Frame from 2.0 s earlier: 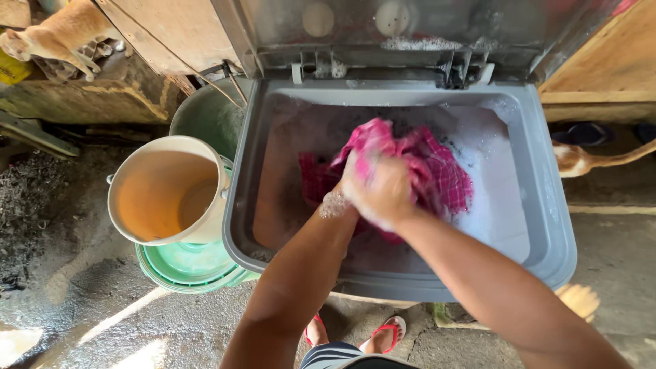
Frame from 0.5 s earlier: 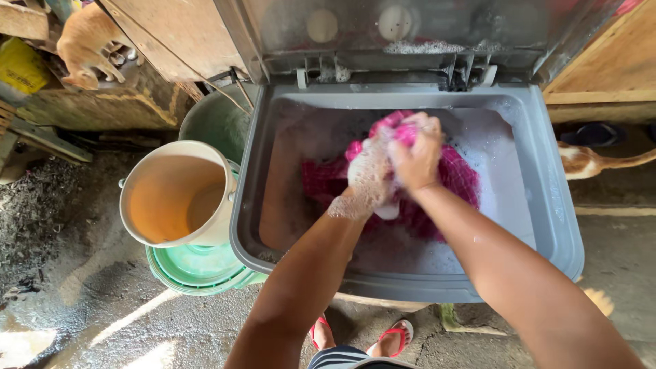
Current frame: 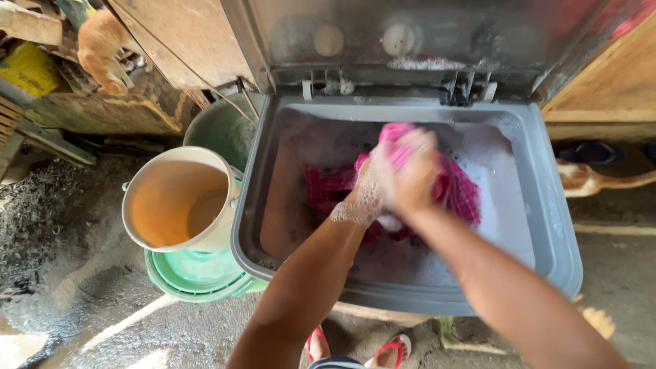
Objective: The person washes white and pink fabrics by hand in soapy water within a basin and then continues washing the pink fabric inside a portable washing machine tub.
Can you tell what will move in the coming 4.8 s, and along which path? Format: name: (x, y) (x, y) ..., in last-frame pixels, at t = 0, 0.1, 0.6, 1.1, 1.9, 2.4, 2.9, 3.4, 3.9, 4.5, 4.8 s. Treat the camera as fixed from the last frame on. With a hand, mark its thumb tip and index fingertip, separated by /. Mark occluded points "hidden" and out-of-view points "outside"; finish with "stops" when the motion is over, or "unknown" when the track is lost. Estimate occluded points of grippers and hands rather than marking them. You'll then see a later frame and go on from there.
pink plaid fabric: (415, 182) (411, 181) (401, 187) (398, 174) (410, 186) (404, 181) (389, 158) (420, 195) (402, 184) (373, 152) (380, 160)
left hand: (381, 142)/(403, 150) (379, 141)/(402, 151) (325, 128)/(359, 134) (361, 127)/(373, 125) (397, 147)/(408, 146) (372, 126)/(386, 130) (308, 110)/(346, 104) (373, 197)/(362, 171) (371, 134)/(378, 129) (326, 128)/(335, 131) (287, 158)/(301, 158)
right hand: (381, 150)/(391, 156) (356, 181)/(364, 181) (437, 120)/(461, 102) (401, 150)/(402, 116) (404, 130)/(410, 141) (441, 116)/(446, 131) (415, 184)/(417, 171) (368, 157)/(373, 160) (422, 134)/(432, 131) (380, 206)/(369, 183) (450, 117)/(443, 102)

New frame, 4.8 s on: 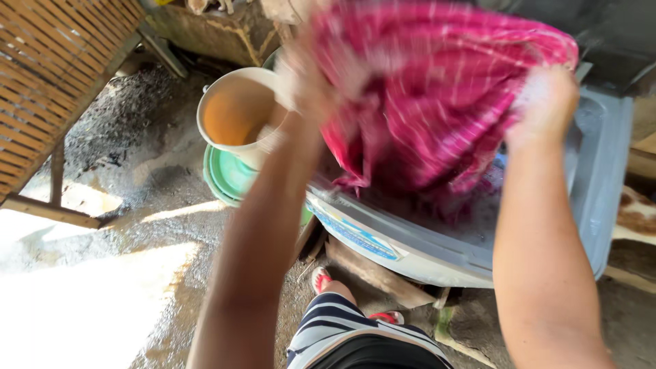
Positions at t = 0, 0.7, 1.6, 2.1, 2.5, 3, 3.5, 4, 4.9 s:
pink plaid fabric: (430, 97) (416, 153) (391, 89) (446, 141) (457, 126) (448, 151) (439, 137) (436, 132) (439, 143)
left hand: (346, 73)/(359, 81) (424, 82)/(432, 97) (302, 11)/(309, 6) (446, 115)/(449, 121) (391, 75)/(400, 78) (450, 101)/(461, 111) (417, 70)/(438, 76) (453, 106)/(459, 108) (415, 76)/(432, 82)
right hand: (515, 64)/(515, 48) (423, 104)/(434, 106) (487, 67)/(473, 61) (464, 104)/(469, 114) (550, 71)/(549, 66) (466, 106)/(469, 100) (452, 121)/(450, 112) (418, 136)/(421, 148) (463, 119)/(467, 103)

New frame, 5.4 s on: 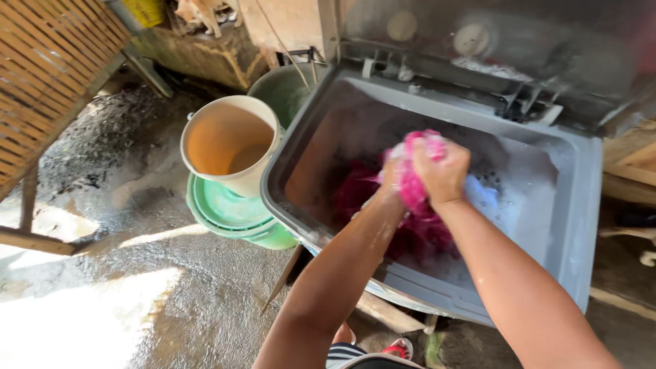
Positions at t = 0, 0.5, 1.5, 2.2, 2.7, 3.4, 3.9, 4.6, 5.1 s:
pink plaid fabric: (410, 190) (440, 183) (429, 184) (426, 178) (431, 158) (421, 186) (428, 195) (377, 170) (376, 164)
left hand: (413, 138)/(429, 148) (375, 111)/(418, 120) (411, 144)/(439, 158) (358, 104)/(409, 123) (395, 60)/(426, 67) (418, 160)/(426, 176) (427, 139)/(434, 147) (384, 137)/(369, 148) (348, 173)/(371, 165)
right hand: (410, 146)/(415, 161) (487, 127)/(505, 127) (378, 197)/(382, 175) (467, 135)/(474, 130) (411, 197)/(407, 172) (406, 164)/(413, 168) (444, 154)/(456, 152) (397, 168)/(390, 178) (473, 210)/(457, 210)

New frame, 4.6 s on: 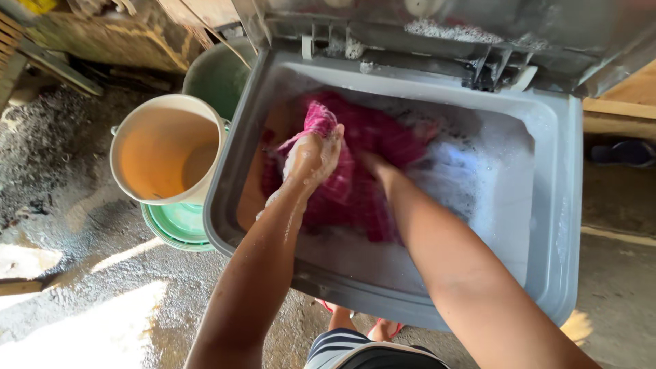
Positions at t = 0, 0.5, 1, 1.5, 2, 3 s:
pink plaid fabric: (343, 159) (340, 157) (327, 179) (353, 130) (372, 179) (386, 180)
left hand: (341, 132)/(328, 143) (310, 174)/(334, 158) (341, 146)/(333, 132) (299, 20)/(312, 34) (389, 144)/(395, 146) (392, 136)/(394, 142)
right hand: (365, 148)/(360, 158) (451, 178)/(435, 180) (347, 143)/(334, 149) (400, 142)/(393, 146) (376, 163)/(374, 153) (393, 161)/(388, 124)

